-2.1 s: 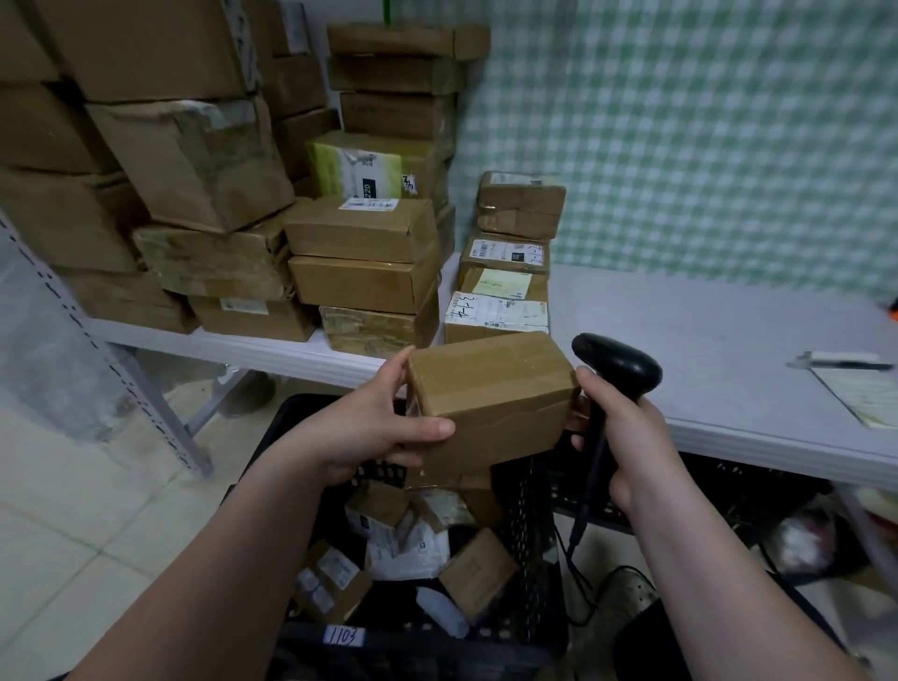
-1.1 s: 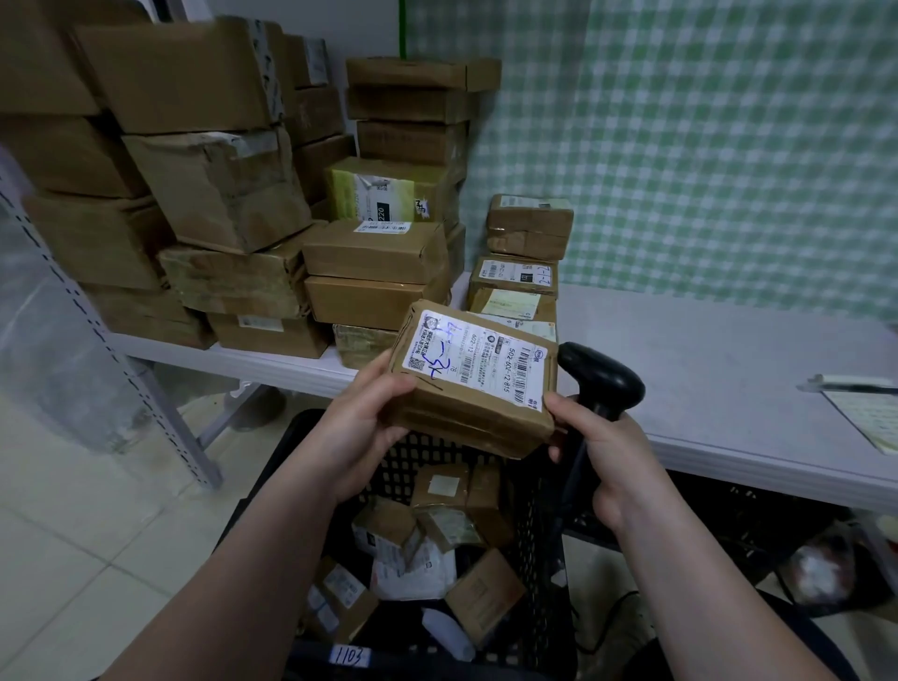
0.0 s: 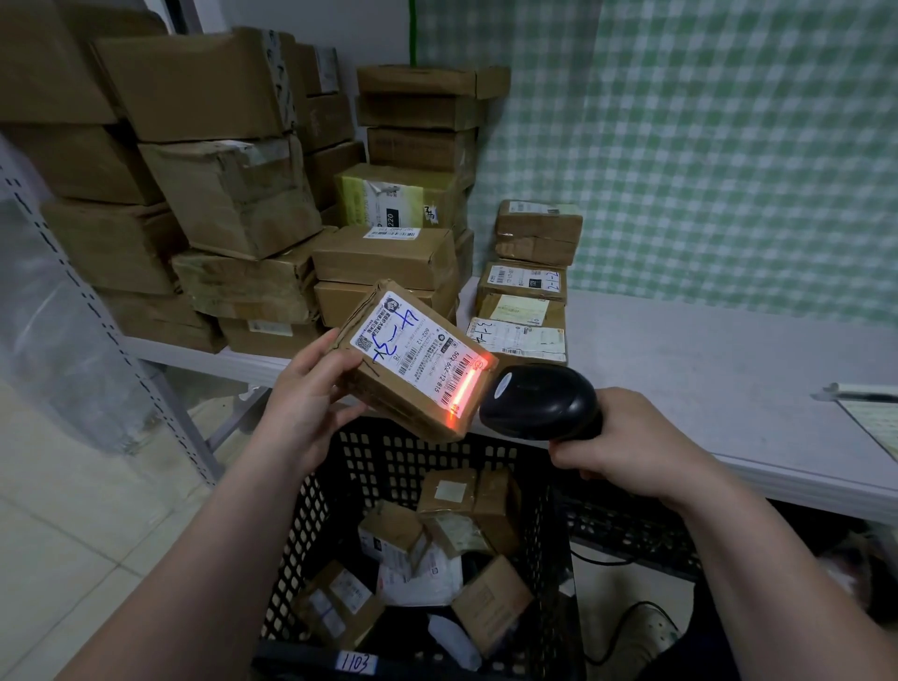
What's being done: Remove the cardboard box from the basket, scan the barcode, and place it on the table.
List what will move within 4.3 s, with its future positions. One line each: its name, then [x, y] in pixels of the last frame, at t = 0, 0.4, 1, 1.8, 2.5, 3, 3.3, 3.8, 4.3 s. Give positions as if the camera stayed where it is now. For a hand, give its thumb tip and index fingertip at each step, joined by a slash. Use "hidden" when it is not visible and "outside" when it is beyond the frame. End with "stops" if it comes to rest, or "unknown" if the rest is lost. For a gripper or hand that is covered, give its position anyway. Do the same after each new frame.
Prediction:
black handheld barcode scanner: [544, 407] [546, 403] [628, 313] [601, 243] [601, 282] [531, 464] [530, 498] [542, 508] [543, 507]
cardboard box with label marked 4-3-4: [417, 362] [405, 365] [480, 292] [531, 251] stops
left hand: [361, 354]/[356, 330] [352, 357]/[343, 334] [427, 268]/[423, 276] [493, 229]/[491, 244] [493, 294]/[502, 297] [432, 476]/[436, 483] [444, 505]/[447, 501] [501, 516]/[491, 483] [505, 529]/[479, 490]
right hand: [553, 457]/[561, 451] [556, 452]/[574, 448] [581, 336]/[580, 329] [574, 251]/[575, 253] [568, 300]/[565, 295] [516, 496]/[517, 491] [521, 530]/[523, 527] [524, 522]/[531, 532] [527, 518]/[533, 531]

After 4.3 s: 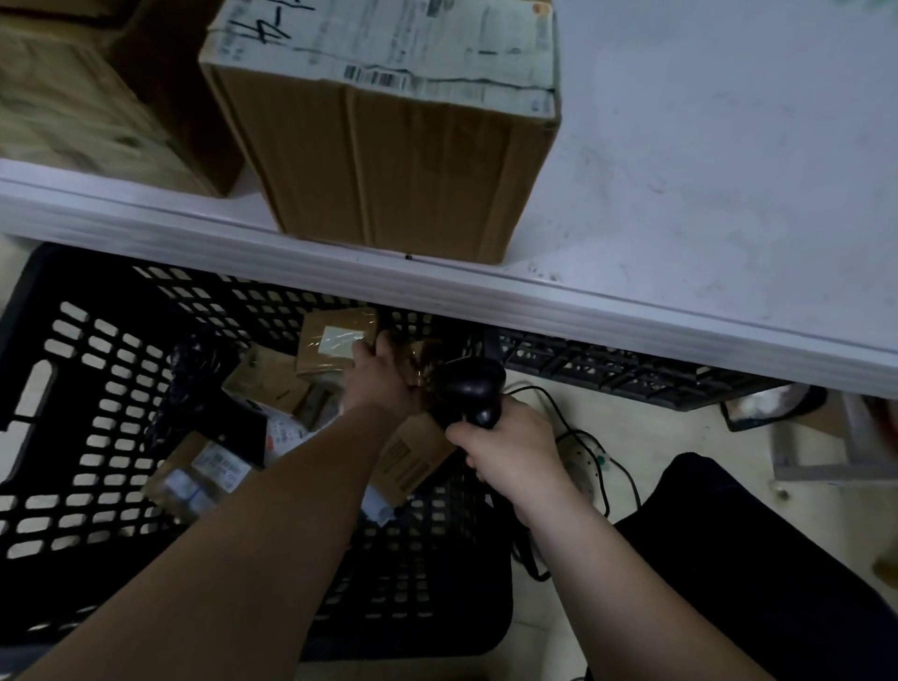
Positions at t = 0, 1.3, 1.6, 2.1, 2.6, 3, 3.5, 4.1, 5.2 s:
black handheld barcode scanner: [471, 393] [461, 453] [457, 495] [529, 518] hidden hidden hidden hidden hidden
long cardboard box with label marked 2-1-3: [418, 365] [267, 450] [244, 461] [161, 376] outside outside outside hidden hidden
left hand: [419, 393]/[384, 341] [79, 643]/[80, 463] [16, 645]/outside unknown
right hand: [444, 420]/[454, 425] [394, 459]/[408, 441] [365, 487]/[395, 452] [320, 543]/[363, 454] unknown

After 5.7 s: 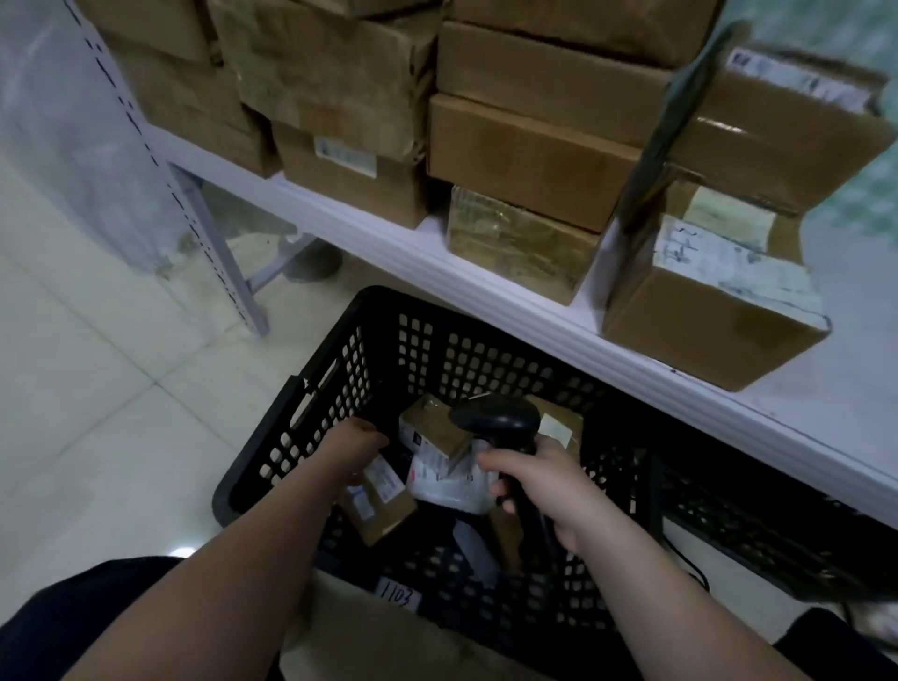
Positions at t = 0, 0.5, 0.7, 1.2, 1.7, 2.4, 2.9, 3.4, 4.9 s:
black handheld barcode scanner: [505, 435] [457, 444] [454, 447] [477, 448] [533, 453] [722, 431] [866, 426] outside outside
flat cardboard box with two blue-edged stickers: [375, 498] [369, 476] [362, 477] [382, 480] [421, 464] [547, 477] [651, 350] [576, 230] [890, 218]
left hand: [382, 442]/[378, 448] [390, 466]/[358, 476] [409, 471]/[344, 482] [400, 450]/[389, 485] [395, 432]/[446, 459] [521, 550]/[525, 414] [595, 467]/[501, 201] [484, 326]/[480, 283] [753, 200]/[704, 199]
right hand: [475, 458]/[480, 462] [438, 461]/[442, 462] [436, 466]/[441, 466] [452, 463]/[457, 467] [495, 452]/[488, 454] [679, 415]/[625, 381] [763, 380]/[751, 360] [824, 369]/[772, 359] outside

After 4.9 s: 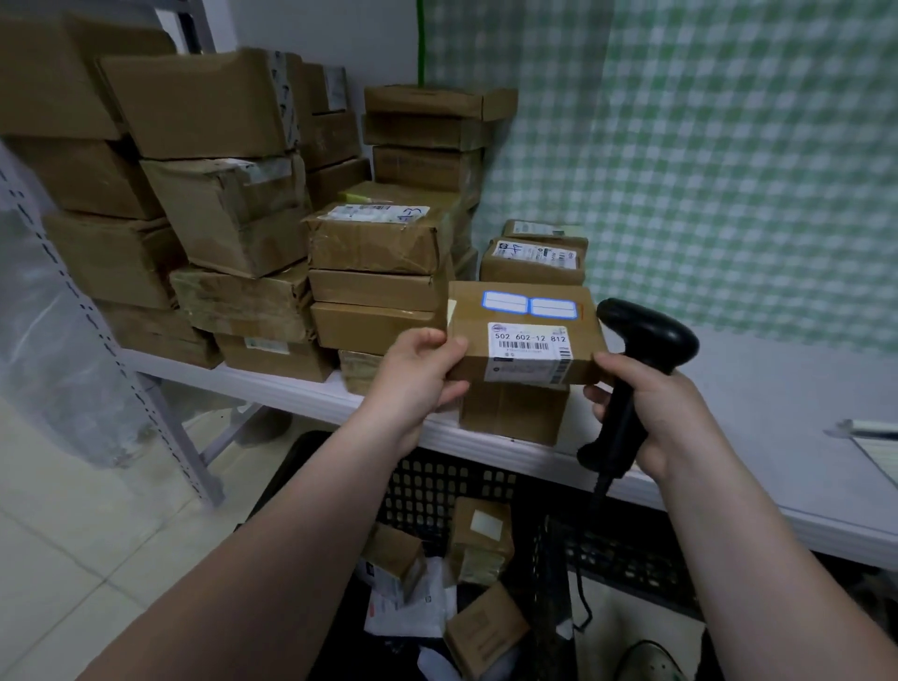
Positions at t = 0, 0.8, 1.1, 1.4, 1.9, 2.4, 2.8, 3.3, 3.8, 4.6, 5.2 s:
black handheld barcode scanner: [638, 359] [611, 342] [608, 348] [608, 335] [610, 338] [604, 347] [605, 350] [567, 412] [519, 529] [515, 536] [520, 537]
tape-wrapped cardboard box with pale green labels: [481, 539] [481, 539] [481, 539] [481, 539] [481, 539] [481, 539] [481, 539] [481, 539] [481, 539] [481, 526] [454, 536]
left hand: [457, 337]/[449, 338] [484, 315]/[475, 308] [483, 310]/[468, 302] [479, 313]/[458, 314] [500, 359]/[473, 325] [499, 363]/[485, 326] [519, 379]/[494, 341] [454, 423]/[455, 412] [427, 534]/[431, 527] [465, 547]/[472, 513] [457, 566]/[429, 512]
right hand: [590, 355]/[599, 357] [580, 336]/[585, 340] [574, 340]/[573, 345] [577, 331]/[574, 334] [577, 338]/[575, 340] [568, 350]/[566, 350] [569, 353]/[575, 356] [531, 440]/[536, 430] [503, 566]/[509, 555] [496, 555]/[500, 552] [501, 559]/[505, 554]

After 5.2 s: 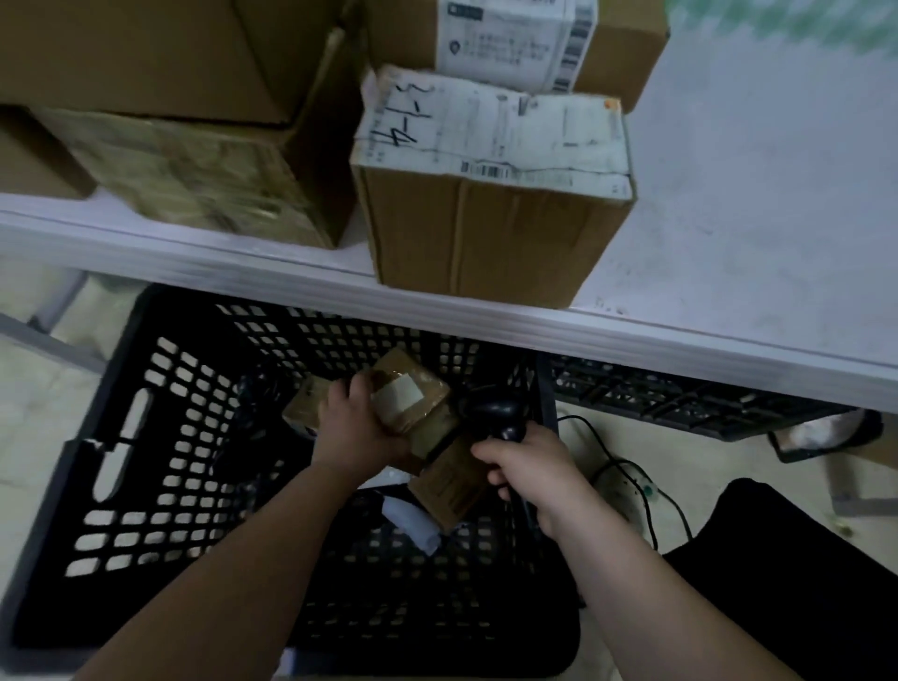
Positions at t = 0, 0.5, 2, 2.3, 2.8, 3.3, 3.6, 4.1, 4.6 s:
black handheld barcode scanner: [500, 418] [479, 463] hidden hidden hidden hidden hidden hidden [357, 447]
tape-wrapped cardboard box with pale green labels: [407, 404] [325, 493] outside outside hidden hidden hidden hidden hidden
left hand: [413, 444]/[369, 379] [239, 509]/[244, 464] outside unknown
right hand: [472, 449]/[478, 445] [428, 503]/[435, 487] unknown

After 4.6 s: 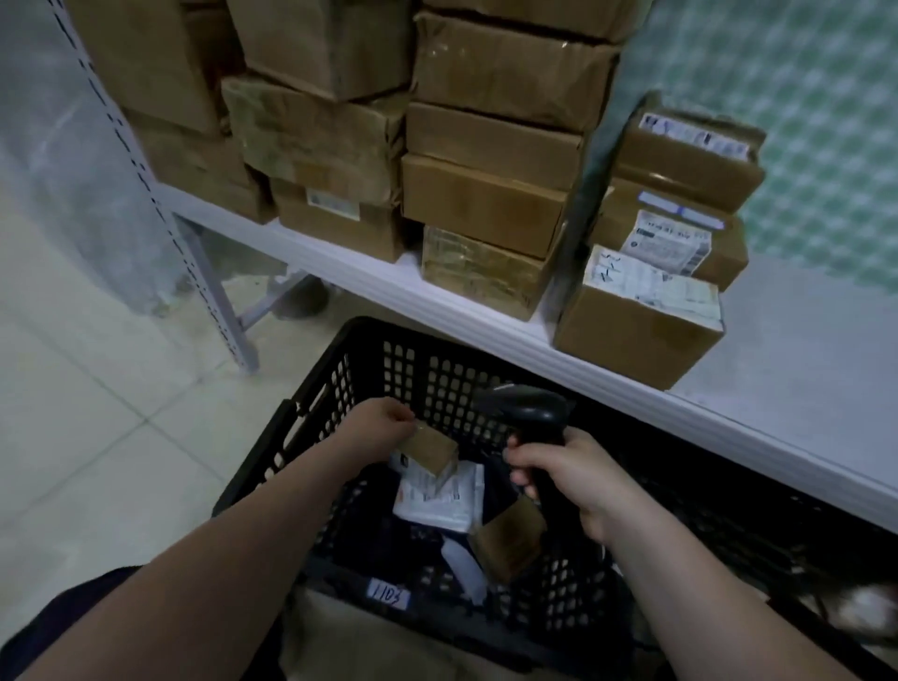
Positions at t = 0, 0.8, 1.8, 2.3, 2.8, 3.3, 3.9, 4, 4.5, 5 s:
black handheld barcode scanner: [533, 428] [551, 472] [572, 465] [624, 438] [689, 424] [647, 450] [712, 407] [759, 377] outside [882, 192]
small cardboard box with large white label: [508, 539] [514, 514] [487, 477] [526, 473] [529, 436] [497, 438] [531, 396] [559, 367] [807, 220] [763, 171]
left hand: [413, 424]/[415, 423] [500, 558]/[516, 518] [449, 445]/[453, 471] [461, 420]/[481, 429] [457, 407]/[430, 361] [438, 374]/[422, 346] [440, 334]/[444, 334] [461, 309]/[465, 313] [672, 177]/[647, 200] [670, 142]/[653, 160]
right hand: [501, 457]/[507, 447] [533, 491]/[534, 489] [545, 486]/[550, 479] [569, 456]/[579, 445] [623, 449]/[632, 438] [607, 513]/[604, 474] [653, 462]/[653, 442] [690, 422]/[684, 405] [867, 289]/[864, 286] [821, 187]/[829, 184]

